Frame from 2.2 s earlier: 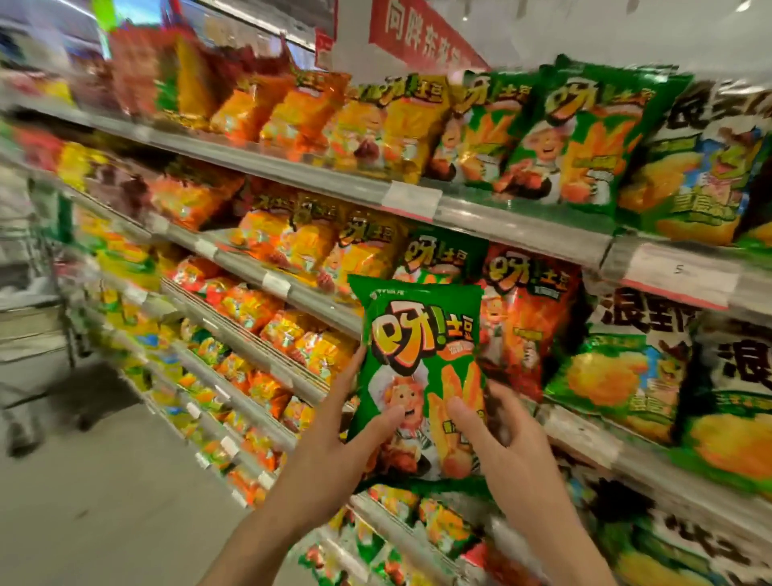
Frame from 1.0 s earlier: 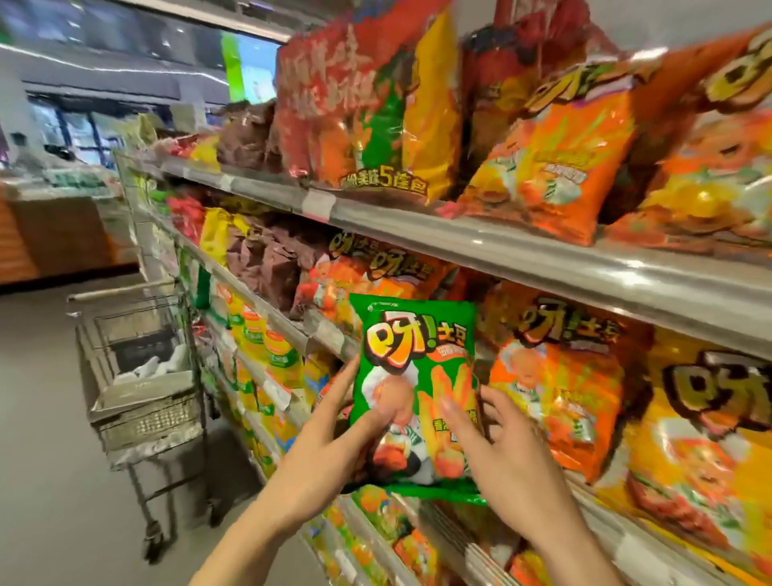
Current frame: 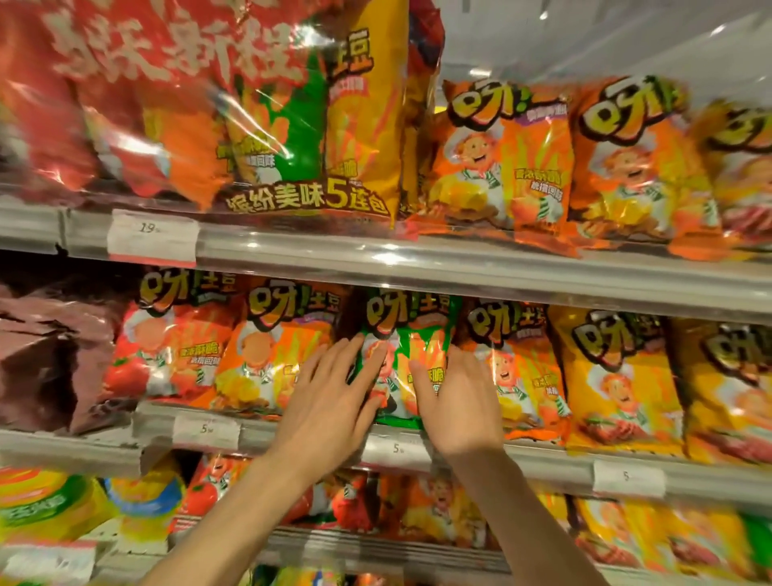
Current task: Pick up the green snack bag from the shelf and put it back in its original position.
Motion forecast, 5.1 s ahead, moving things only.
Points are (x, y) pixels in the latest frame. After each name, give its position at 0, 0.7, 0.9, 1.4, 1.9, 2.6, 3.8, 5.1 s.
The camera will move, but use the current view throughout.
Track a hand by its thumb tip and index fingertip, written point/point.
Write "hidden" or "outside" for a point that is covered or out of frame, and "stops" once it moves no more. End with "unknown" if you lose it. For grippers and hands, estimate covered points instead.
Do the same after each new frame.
green snack bag: (404, 356) (395, 358) (393, 355) (396, 356) (395, 357) (401, 361) (396, 356) (517, 385)
orange snack bag: (277, 347) (290, 349) (293, 348) (293, 350) (288, 348) (294, 349) (289, 357) (373, 354)
left hand: (379, 394)/(376, 347) (320, 366)/(304, 324) (323, 363)/(305, 321) (321, 368)/(305, 326) (316, 367)/(300, 323) (257, 349)/(243, 322) (253, 358)/(234, 310) (347, 345)/(327, 306)
right hand: (416, 357)/(443, 349) (376, 371)/(402, 319) (373, 370)/(399, 320) (358, 373)/(387, 323) (364, 368)/(393, 316) (287, 371)/(326, 326) (366, 350)/(431, 322) (492, 378)/(551, 324)

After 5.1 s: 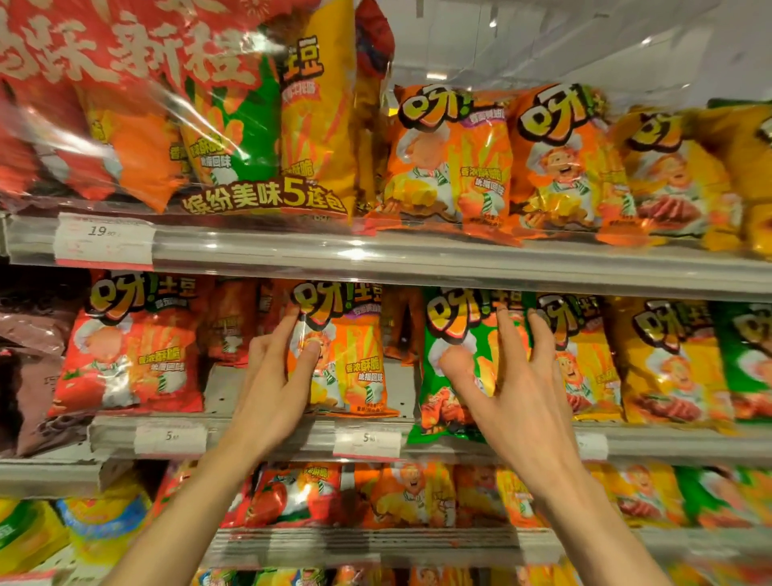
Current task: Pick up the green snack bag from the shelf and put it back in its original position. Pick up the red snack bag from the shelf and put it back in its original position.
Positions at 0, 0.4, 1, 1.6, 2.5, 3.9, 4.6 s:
green snack bag: (473, 365) (493, 368) (487, 373) (455, 405) outside outside outside
orange snack bag: (340, 348) (372, 349) (367, 350) (353, 351) hidden hidden hidden
left hand: (313, 340)/(292, 304) (354, 347)/(330, 312) (347, 348)/(322, 316) (429, 384)/(408, 353) outside outside outside
right hand: (451, 361)/(502, 308) (481, 364)/(525, 314) (478, 375)/(518, 320) (447, 428)/(486, 349) outside outside outside

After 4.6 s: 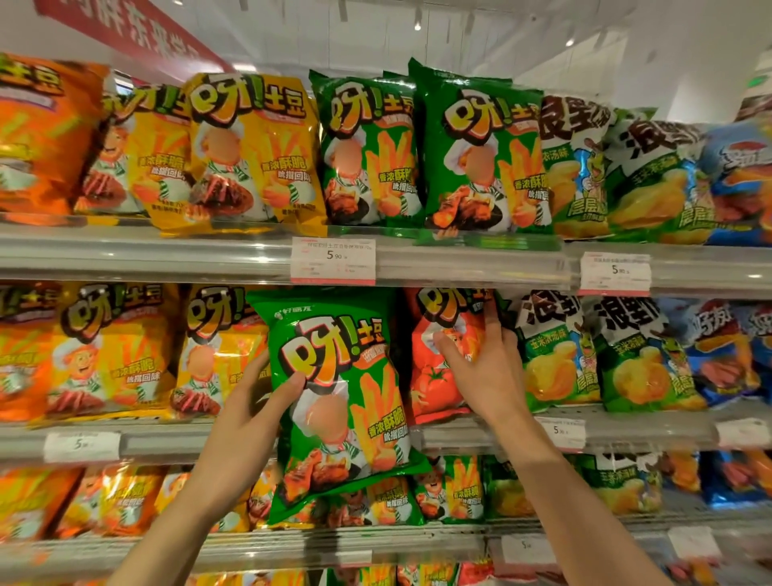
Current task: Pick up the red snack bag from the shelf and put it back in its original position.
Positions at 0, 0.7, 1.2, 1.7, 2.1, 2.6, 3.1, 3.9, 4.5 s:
green snack bag: (340, 396) (376, 405) (427, 398) (476, 365) (478, 353) (474, 352) (489, 349) (480, 352) (480, 352)
red snack bag: (449, 350) (499, 384) (534, 410) (586, 404) (580, 411) (585, 410) (591, 418) (570, 417) (389, 454)
left hand: (302, 375)/(289, 342) (347, 376)/(325, 345) (394, 369)/(363, 336) (440, 336)/(422, 314) (443, 328)/(416, 294) (488, 365)/(475, 316) (495, 378)/(485, 335) (573, 457)/(541, 394) (367, 515)/(340, 444)
right hand: (438, 333)/(490, 306) (494, 372)/(540, 316) (546, 432)/(580, 363) (594, 412)/(645, 362) (590, 419)/(634, 369) (594, 416)/(641, 369) (604, 423)/(647, 378) (645, 421)/(637, 390) (433, 457)/(422, 433)

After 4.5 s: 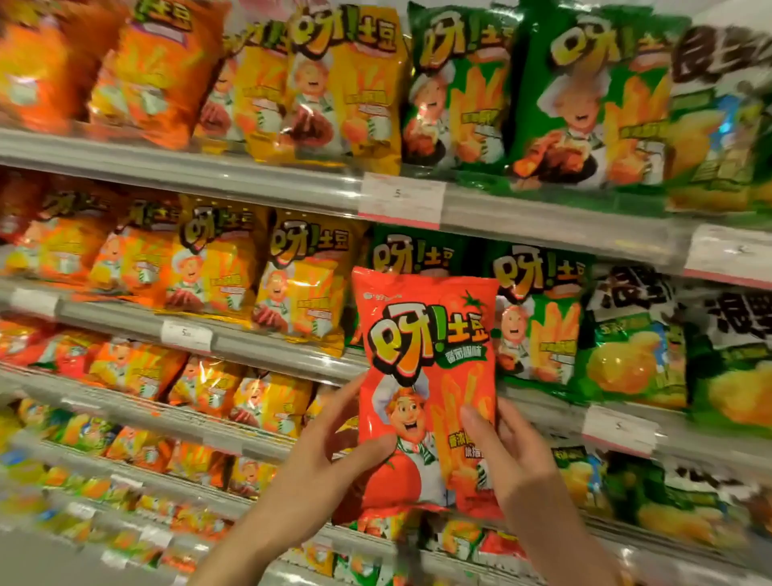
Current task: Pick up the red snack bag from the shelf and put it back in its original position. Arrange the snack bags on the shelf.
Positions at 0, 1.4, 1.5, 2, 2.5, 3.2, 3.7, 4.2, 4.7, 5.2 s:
red snack bag: (425, 396) outside outside outside outside outside outside outside outside outside
left hand: (391, 437)/(378, 371) outside outside outside outside outside outside outside outside outside
right hand: (464, 403)/(461, 386) outside outside outside outside outside outside outside outside/(18, 220) outside/(22, 228)

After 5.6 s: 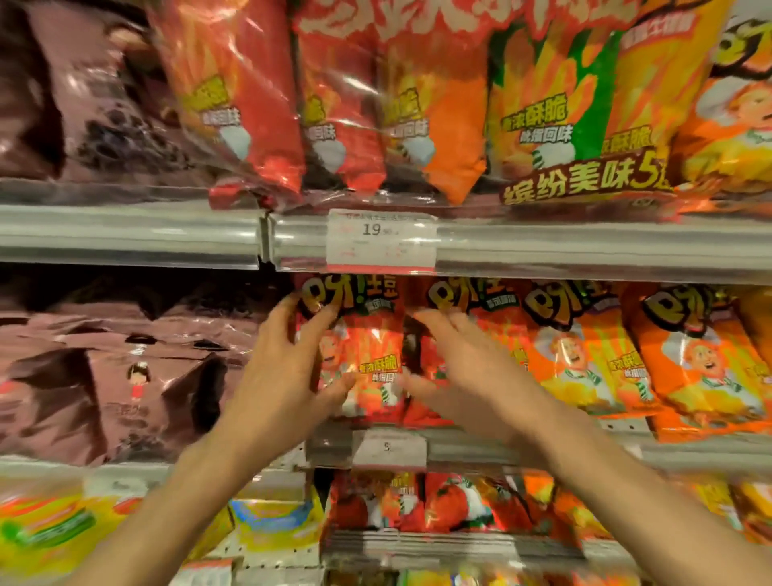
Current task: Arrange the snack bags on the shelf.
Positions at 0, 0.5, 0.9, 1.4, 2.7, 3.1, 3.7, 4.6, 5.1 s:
left hand: (353, 379)/(333, 313) (322, 411)/(324, 299) (328, 415)/(329, 284) (327, 402)/(322, 283) (449, 405)/(425, 343) (441, 397)/(426, 347) (439, 407)/(433, 358) (482, 387)/(470, 309) (466, 400)/(454, 318)
right hand: (396, 375)/(406, 306) (359, 396)/(380, 273) (370, 393)/(402, 318) (365, 412)/(388, 302) (466, 341)/(459, 292) (466, 335)/(457, 287) (439, 319)/(430, 285) (485, 400)/(507, 308) (476, 398)/(498, 314)

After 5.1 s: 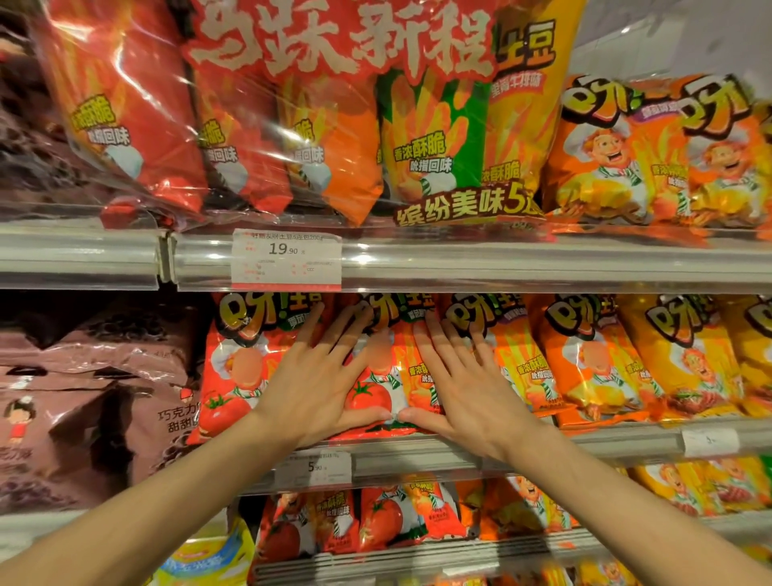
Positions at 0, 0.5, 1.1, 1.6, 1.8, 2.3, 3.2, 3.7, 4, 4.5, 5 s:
left hand: (389, 412)/(379, 332) (309, 375)/(296, 330) (365, 384)/(347, 336) (552, 382)/(521, 343) (548, 372)/(512, 337) (548, 360)/(517, 324) (570, 359)/(543, 333) (599, 329)/(574, 288) (598, 334)/(581, 288) (594, 334)/(568, 315) (539, 361)/(509, 320)
right hand: (397, 409)/(419, 327) (352, 376)/(387, 323) (425, 368)/(451, 319) (636, 377)/(647, 341) (624, 381)/(630, 341) (576, 367)/(565, 328) (607, 378)/(607, 333) (617, 364)/(628, 318) (610, 352)/(618, 308) (607, 342)/(624, 303) (586, 367)/(590, 336)

